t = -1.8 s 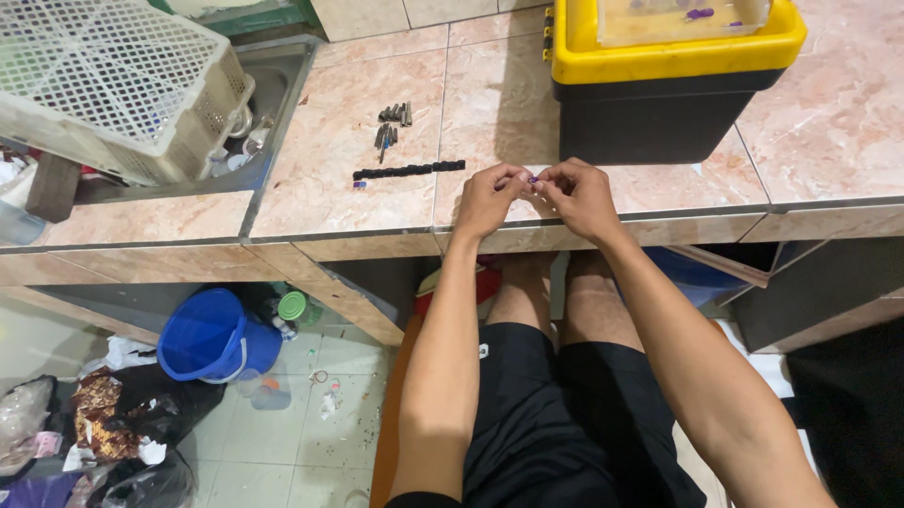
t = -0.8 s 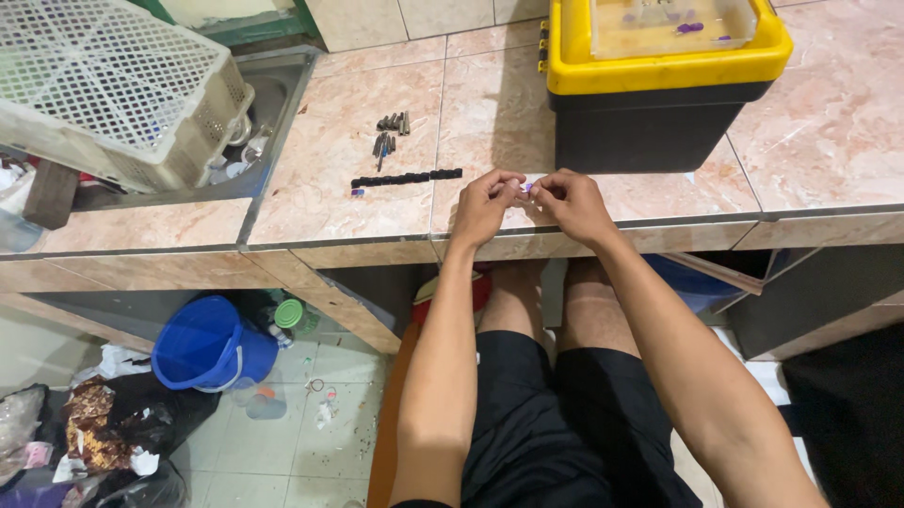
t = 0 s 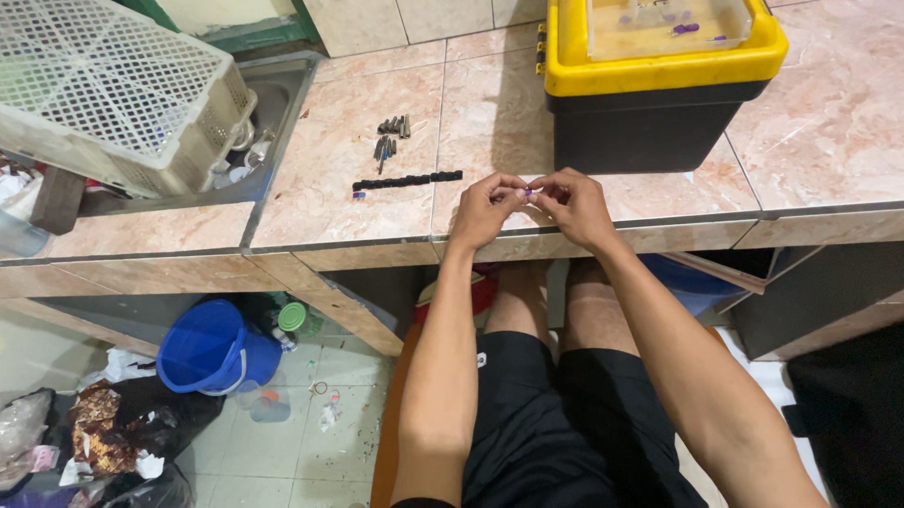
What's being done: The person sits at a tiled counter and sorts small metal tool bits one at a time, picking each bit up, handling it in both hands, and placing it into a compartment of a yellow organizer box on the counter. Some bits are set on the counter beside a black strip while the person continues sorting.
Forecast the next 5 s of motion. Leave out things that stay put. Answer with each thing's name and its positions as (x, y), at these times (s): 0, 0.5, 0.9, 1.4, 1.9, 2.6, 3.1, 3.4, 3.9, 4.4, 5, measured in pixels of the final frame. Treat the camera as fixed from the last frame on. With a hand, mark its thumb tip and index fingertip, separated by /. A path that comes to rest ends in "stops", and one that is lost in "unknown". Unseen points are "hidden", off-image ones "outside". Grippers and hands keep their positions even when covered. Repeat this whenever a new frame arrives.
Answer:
small purple connector piece: (530, 190) (529, 189) (529, 193) (529, 190) (530, 192) (527, 195) (528, 195) (528, 194) (515, 190) (389, 198) (369, 205)
left hand: (521, 194)/(523, 187) (523, 195)/(523, 193) (526, 188)/(526, 196) (521, 192)/(525, 192) (522, 198)/(527, 182) (524, 200)/(528, 189) (524, 200)/(524, 192) (527, 202)/(525, 190) (511, 196)/(508, 186) (381, 199)/(378, 193) (329, 193)/(326, 188)
right hand: (533, 197)/(533, 187) (534, 189)/(538, 188) (534, 192)/(539, 190) (536, 190)/(540, 191) (536, 190)/(539, 189) (533, 198)/(536, 192) (533, 197)/(536, 192) (533, 196)/(533, 192) (517, 191)/(519, 191) (391, 202)/(383, 185) (362, 201)/(362, 195)

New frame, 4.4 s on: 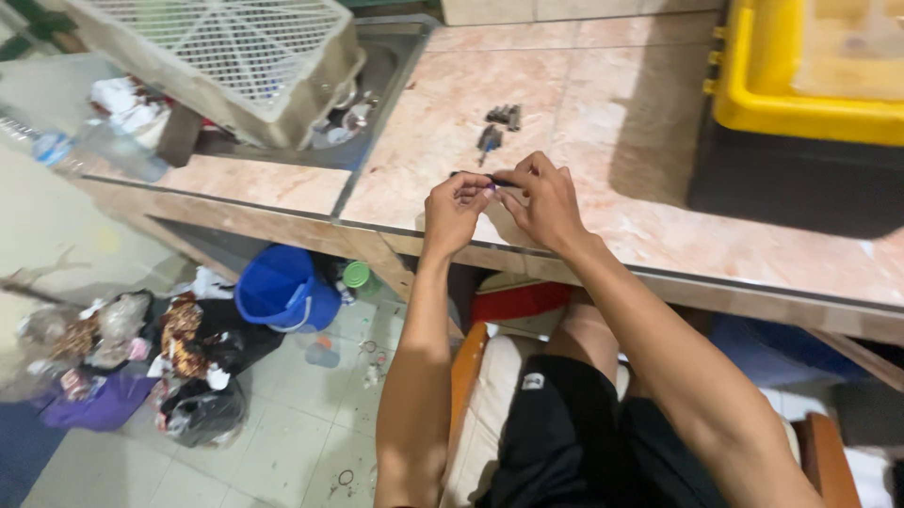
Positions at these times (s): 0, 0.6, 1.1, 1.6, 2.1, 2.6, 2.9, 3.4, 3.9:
small purple connector piece: (492, 186) (468, 188) stops
left hand: (490, 192)/(488, 184) (437, 173)/(435, 168) (441, 182)/(444, 174) (443, 181)/(445, 174) (441, 181)/(443, 174) (440, 182)/(443, 172) (433, 183)/(436, 171) (550, 163)/(551, 149) (900, 87)/outside
right hand: (502, 199)/(498, 180) (470, 190)/(471, 182) (465, 187)/(470, 181) (467, 188)/(472, 179) (463, 185)/(469, 175) (467, 186)/(473, 171) (530, 182)/(539, 174) (713, 194)/(715, 192) outside

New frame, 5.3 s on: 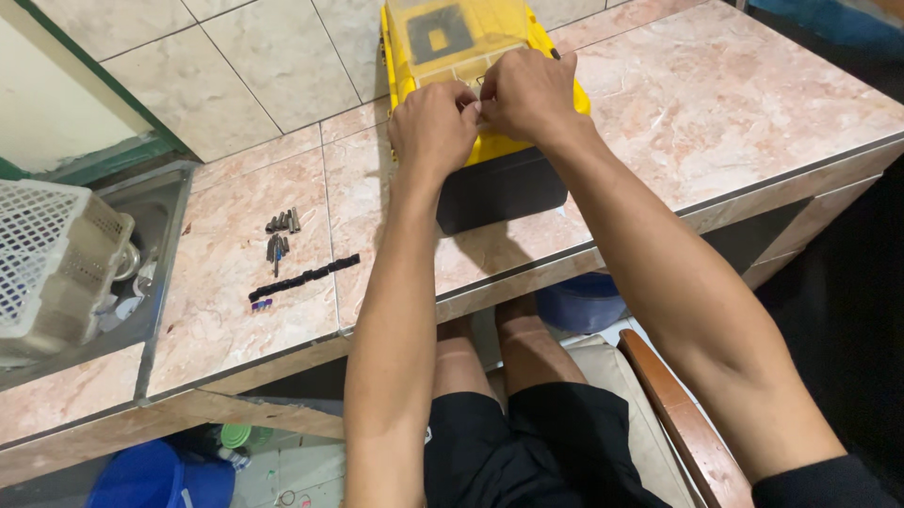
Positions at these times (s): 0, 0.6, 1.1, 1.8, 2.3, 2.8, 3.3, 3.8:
small purple connector piece: hidden hidden (445, 105) (384, 266) (391, 263) (384, 287) (394, 260) (392, 262)
left hand: (476, 107)/(471, 104) (471, 110)/(465, 105) (435, 98)/(436, 99) (379, 269)/(378, 259) (388, 262)/(382, 260) (372, 257)/(365, 257) (388, 263)/(388, 255) (387, 266)/(384, 253)
right hand: (484, 112)/(493, 105) (485, 106)/(486, 106) (443, 117)/(450, 109) (396, 257)/(392, 244) (392, 265)/(397, 261) (386, 291)/(385, 280) (393, 262)/(396, 256) (396, 262)/(401, 259)

